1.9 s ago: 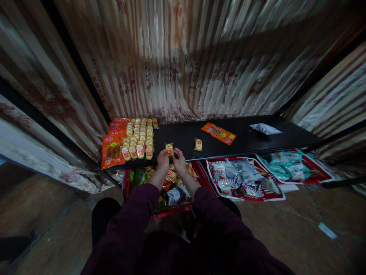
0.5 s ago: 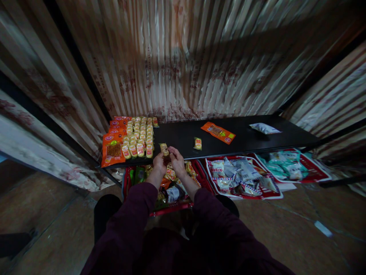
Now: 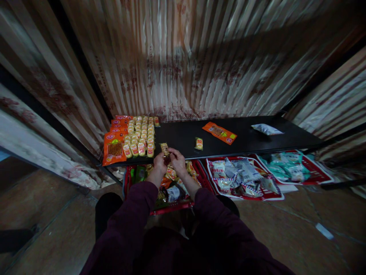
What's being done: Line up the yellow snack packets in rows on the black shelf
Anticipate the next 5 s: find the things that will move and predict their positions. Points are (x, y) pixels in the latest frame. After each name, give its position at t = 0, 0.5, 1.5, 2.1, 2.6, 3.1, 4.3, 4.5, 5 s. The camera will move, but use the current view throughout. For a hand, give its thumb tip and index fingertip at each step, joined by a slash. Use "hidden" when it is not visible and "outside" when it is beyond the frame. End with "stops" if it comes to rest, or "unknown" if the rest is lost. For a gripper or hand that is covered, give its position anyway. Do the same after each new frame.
yellow snack packet with red label: (165, 150) (165, 149) (166, 146) (166, 144) (166, 141) (165, 138) (163, 128) stops
left hand: (166, 152)/(165, 151) (164, 152)/(165, 151) (167, 154)/(164, 148) (167, 152)/(166, 146) (166, 149)/(165, 144) (164, 146)/(163, 141) (164, 133)/(163, 130) stops
right hand: (172, 155)/(168, 151) (172, 155)/(167, 151) (167, 153)/(168, 149) (169, 149)/(168, 148) (169, 146)/(168, 144) (168, 143)/(168, 141) (165, 134)/(164, 131) stops

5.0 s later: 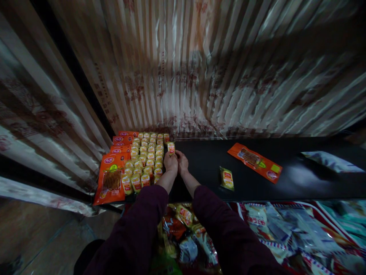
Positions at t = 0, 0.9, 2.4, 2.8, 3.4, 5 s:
right hand: (175, 156)/(173, 152) (173, 152)/(172, 148) (176, 158)/(174, 152) (178, 176)/(173, 169) (183, 207)/(175, 196) (194, 229)/(185, 219)

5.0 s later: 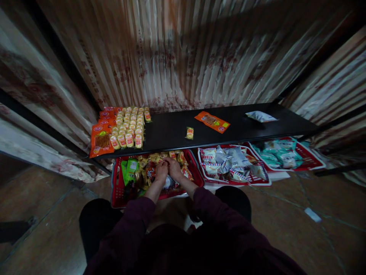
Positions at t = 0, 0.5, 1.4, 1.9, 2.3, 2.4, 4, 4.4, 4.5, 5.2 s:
left hand: (165, 164)/(169, 162) (163, 168)/(165, 168) (162, 168)/(162, 164) (161, 165)/(160, 162) (159, 167)/(159, 163) (159, 168)/(159, 165) (160, 165)/(155, 163) (163, 164)/(159, 158) stops
right hand: (166, 164)/(161, 160) (168, 166)/(163, 164) (165, 166)/(163, 160) (165, 167)/(161, 161) (164, 165)/(161, 161) (164, 165)/(161, 161) (165, 159)/(166, 154) (165, 161)/(163, 156) stops

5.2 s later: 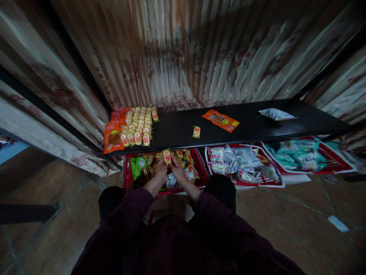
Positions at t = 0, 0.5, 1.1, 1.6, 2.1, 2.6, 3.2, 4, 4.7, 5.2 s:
yellow snack packet with red label: (167, 157) (166, 158) (169, 154) (168, 154) (166, 154) (165, 153) (165, 151) (168, 150) (167, 151) (166, 147)
left hand: (169, 165)/(167, 156) (166, 165)/(165, 158) (170, 159)/(169, 155) (172, 159)/(171, 158) (170, 158)/(168, 157) (166, 157)/(167, 156) unknown
right hand: (169, 163)/(169, 154) (170, 165)/(168, 155) (172, 164)/(171, 154) (172, 164)/(170, 154) (173, 163)/(170, 154) (172, 163)/(165, 156) (169, 159)/(166, 154) (169, 157)/(167, 153) (169, 155)/(166, 153) unknown

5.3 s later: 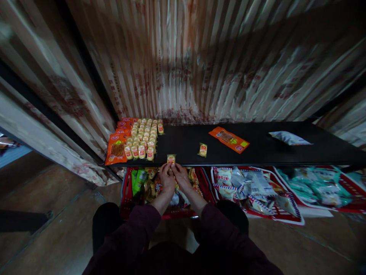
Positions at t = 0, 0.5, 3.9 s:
yellow snack packet with red label: (171, 160) (169, 151) (161, 131)
left hand: (171, 170)/(172, 165) (167, 159)/(166, 153) (167, 133)/(167, 129)
right hand: (172, 165)/(169, 163) (170, 155)/(170, 151) (164, 138)/(164, 133)

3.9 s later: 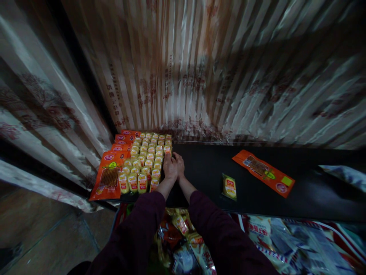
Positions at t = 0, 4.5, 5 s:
left hand: (177, 156)/(176, 149) (162, 236)/(157, 225) (177, 243)/(174, 229)
right hand: (171, 160)/(172, 154) (161, 243)/(160, 225) (177, 246)/(177, 231)

